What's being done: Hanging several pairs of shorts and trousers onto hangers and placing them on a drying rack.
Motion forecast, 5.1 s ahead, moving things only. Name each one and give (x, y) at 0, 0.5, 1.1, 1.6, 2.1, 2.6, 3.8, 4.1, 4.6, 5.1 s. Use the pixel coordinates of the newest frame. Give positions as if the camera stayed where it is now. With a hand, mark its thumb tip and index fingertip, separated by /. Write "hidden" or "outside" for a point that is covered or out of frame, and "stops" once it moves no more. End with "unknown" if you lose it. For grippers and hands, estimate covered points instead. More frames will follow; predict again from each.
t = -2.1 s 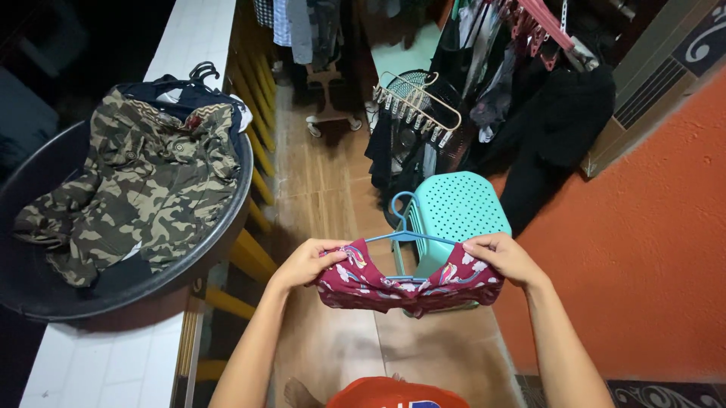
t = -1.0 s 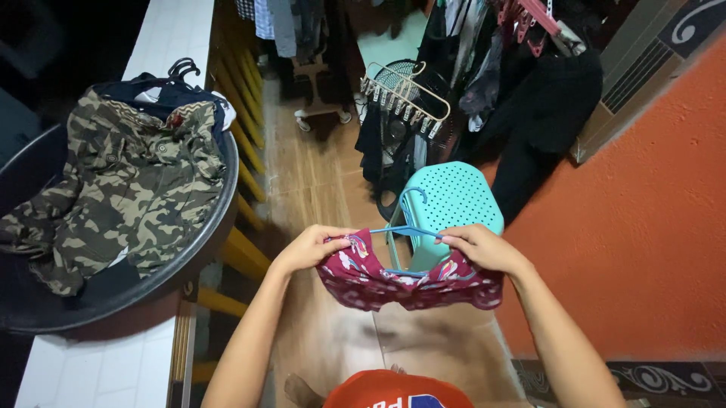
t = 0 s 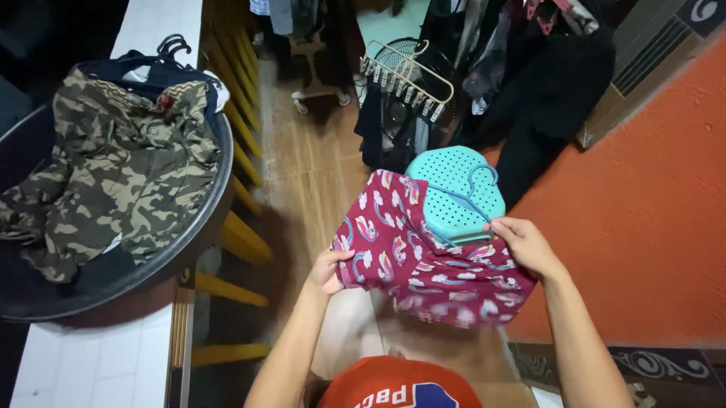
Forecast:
maroon unicorn-print shorts on blue hanger: (425, 263) (417, 256) (414, 251) (413, 252) (411, 253) (413, 256) (405, 278) (379, 261) (368, 272) (369, 269)
left hand: (344, 248)/(361, 231) (334, 256)/(350, 223) (323, 256)/(323, 202) (320, 256)/(326, 210) (318, 257)/(320, 203) (319, 259)/(334, 216) (320, 245)/(340, 245) (311, 245)/(326, 244) (298, 248)/(317, 247) (291, 249)/(311, 244)
right hand: (495, 224)/(485, 232) (494, 228)/(484, 234) (491, 231)/(481, 238) (489, 232)/(480, 240) (486, 235)/(478, 243) (484, 234)/(476, 242) (479, 223)/(438, 220) (476, 237)/(438, 226) (459, 244)/(432, 241) (461, 244)/(431, 243)

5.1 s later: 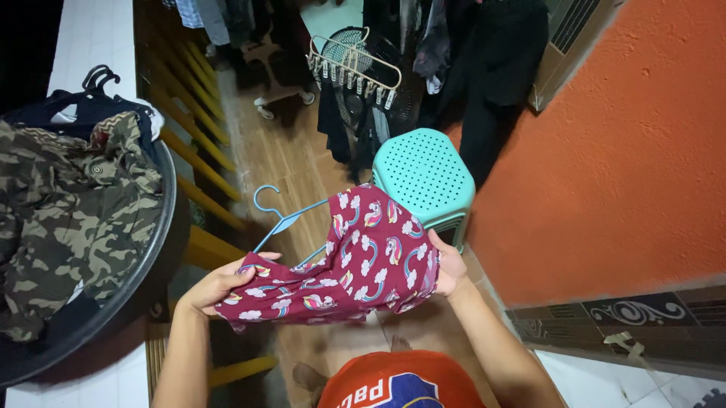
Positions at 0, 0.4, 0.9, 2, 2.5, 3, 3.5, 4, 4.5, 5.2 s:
maroon unicorn-print shorts on blue hanger: (340, 272) (341, 270) (343, 271) (303, 282) (319, 293) (329, 280) (341, 213) (272, 23) outside outside
left hand: (255, 268)/(278, 258) (255, 268)/(277, 255) (256, 270)/(278, 257) (272, 272)/(295, 254) (274, 268)/(300, 252) (282, 263)/(308, 246) (281, 207)/(284, 165) (196, 9)/(200, 14) outside outside
right hand: (430, 230)/(400, 234) (434, 230)/(403, 234) (436, 231)/(405, 237) (375, 215)/(369, 195) (378, 220)/(372, 213) (388, 213)/(380, 207) (407, 153)/(399, 147) outside outside outside

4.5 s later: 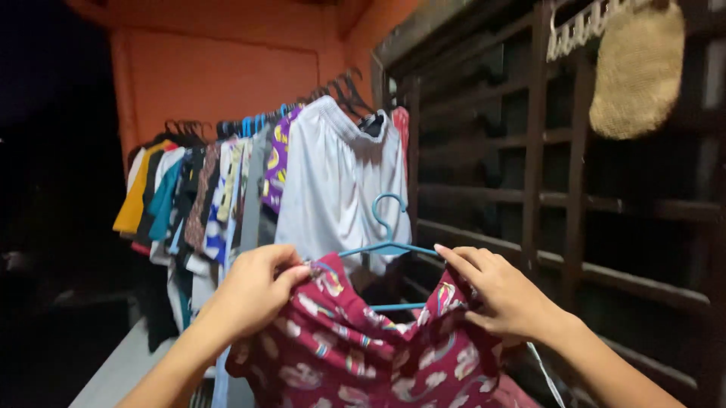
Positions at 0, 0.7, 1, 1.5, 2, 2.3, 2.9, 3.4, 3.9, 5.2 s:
maroon unicorn-print shorts on blue hanger: (372, 351) (349, 167) (349, 149) (352, 165) (316, 183) hidden hidden hidden hidden hidden
left hand: (304, 269)/(295, 270) (310, 92)/(306, 92) (313, 77)/(310, 77) (325, 125)/(309, 87) (227, 397)/(225, 322) outside unknown
right hand: (463, 321)/(435, 247) (407, 136)/(404, 101) (404, 119)/(404, 95) (397, 144)/(400, 101) (298, 306)/(295, 253) outside outside outside outside unknown

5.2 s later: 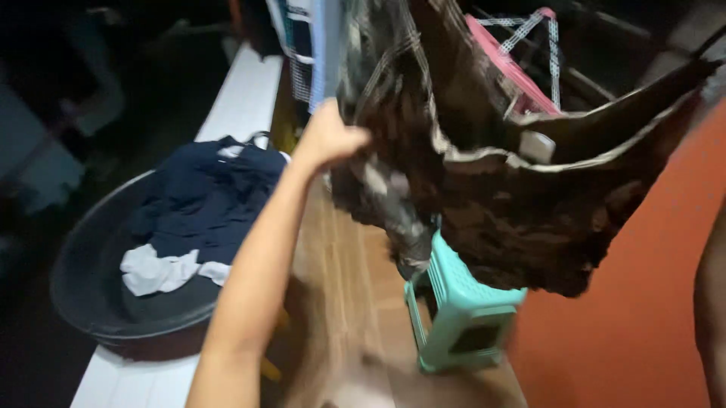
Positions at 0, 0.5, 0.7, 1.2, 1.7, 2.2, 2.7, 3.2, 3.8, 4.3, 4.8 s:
camouflage shorts on black hanger: (499, 170) (487, 305) (468, 317) (437, 321) (454, 336) (430, 350) (432, 340) (448, 332) (427, 323) (465, 327) (480, 315)
left hand: (366, 131)/(363, 104) (396, 269)/(398, 268) (379, 285)/(379, 289) (363, 296)/(356, 304) (373, 314)/(382, 273) (399, 285)/(396, 289) (378, 267)/(378, 274) (382, 257)/(381, 263) (403, 269)/(399, 271) (376, 318)/(374, 267) (340, 272)/(353, 269)

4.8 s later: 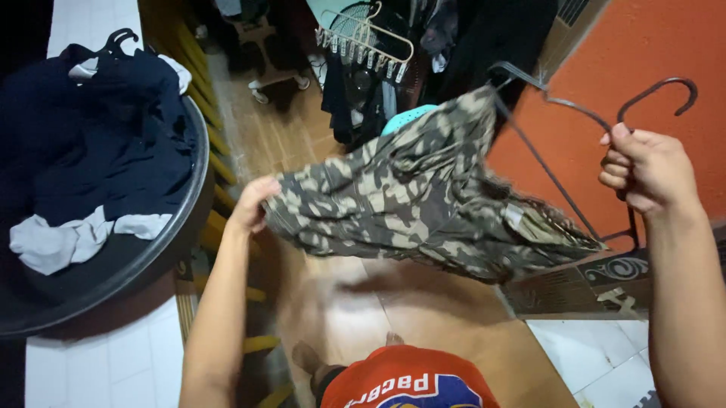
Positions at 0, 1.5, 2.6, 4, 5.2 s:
camouflage shorts on black hanger: (425, 204) (396, 233) (430, 235) (364, 217) (381, 221)
left hand: (275, 192)/(291, 185) (273, 257)/(290, 241) (379, 203)/(386, 179) (251, 159)/(258, 164) (267, 166)/(274, 167)
right hand: (618, 125)/(609, 144) (513, 155)/(510, 172) (428, 190)/(431, 191) (484, 225)/(466, 222) (497, 234)/(475, 236)

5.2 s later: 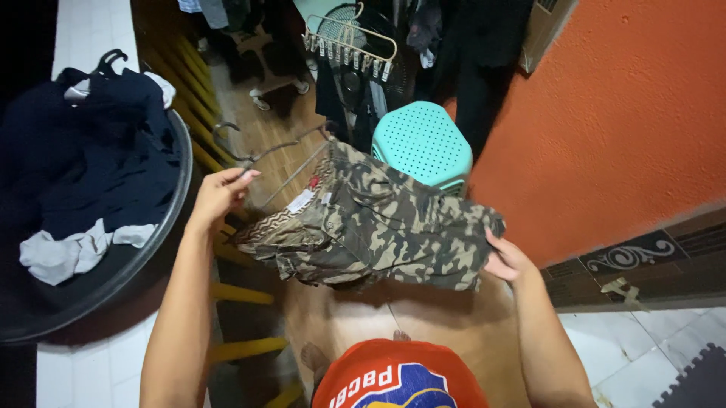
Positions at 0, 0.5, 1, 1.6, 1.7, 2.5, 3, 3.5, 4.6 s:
camouflage shorts on black hanger: (369, 224) (330, 237) (322, 258) (365, 233) (362, 230) (349, 225) (272, 58) outside outside
left hand: (250, 177)/(258, 177) (331, 208)/(334, 202) (311, 212)/(317, 207) (289, 214)/(294, 218) (286, 207)/(291, 211) (267, 179)/(275, 182) outside outside outside
right hand: (489, 232)/(468, 234) (440, 194)/(440, 185) (370, 193)/(371, 188) (404, 163)/(409, 177) (407, 160)/(411, 175) (397, 139)/(397, 153) outside outside outside

